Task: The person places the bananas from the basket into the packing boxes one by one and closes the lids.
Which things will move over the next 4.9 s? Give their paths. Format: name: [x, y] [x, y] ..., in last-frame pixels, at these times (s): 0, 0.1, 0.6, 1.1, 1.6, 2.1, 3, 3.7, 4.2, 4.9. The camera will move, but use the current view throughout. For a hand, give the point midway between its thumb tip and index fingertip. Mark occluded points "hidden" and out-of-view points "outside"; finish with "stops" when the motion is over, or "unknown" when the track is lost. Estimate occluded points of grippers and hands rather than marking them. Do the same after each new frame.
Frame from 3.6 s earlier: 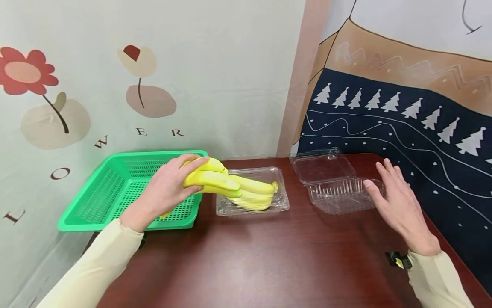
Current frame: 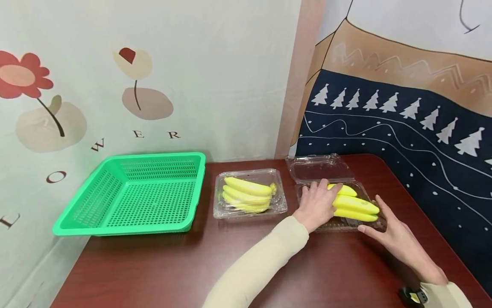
left hand: [333, 197] [333, 197] [329, 197] [329, 197] [328, 196] [331, 196] [316, 183] [303, 177] [298, 177] [295, 174]
right hand: [362, 211] [361, 211] [360, 211] [359, 211] [359, 211] [359, 211] [370, 186] [358, 178] [349, 176] [352, 174]

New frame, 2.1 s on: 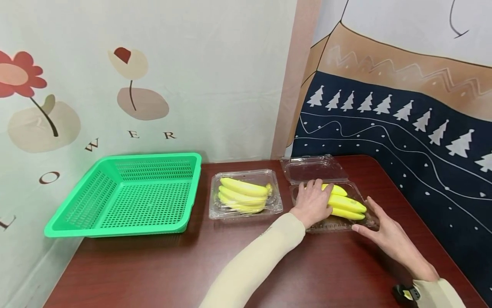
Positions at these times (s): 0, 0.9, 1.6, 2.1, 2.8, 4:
left hand: [326, 197] [312, 184] [298, 178] [293, 178] [291, 174] [288, 164]
right hand: [353, 211] [364, 187] [352, 178] [344, 176] [346, 174] [360, 167]

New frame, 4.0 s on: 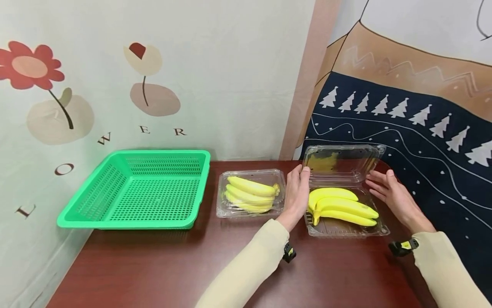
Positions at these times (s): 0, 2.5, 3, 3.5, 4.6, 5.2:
clear plastic clamshell box: [344, 194] [346, 209] stops
left hand: [298, 166] [306, 202] [306, 209] [307, 218] stops
right hand: [372, 172] [383, 199] unknown

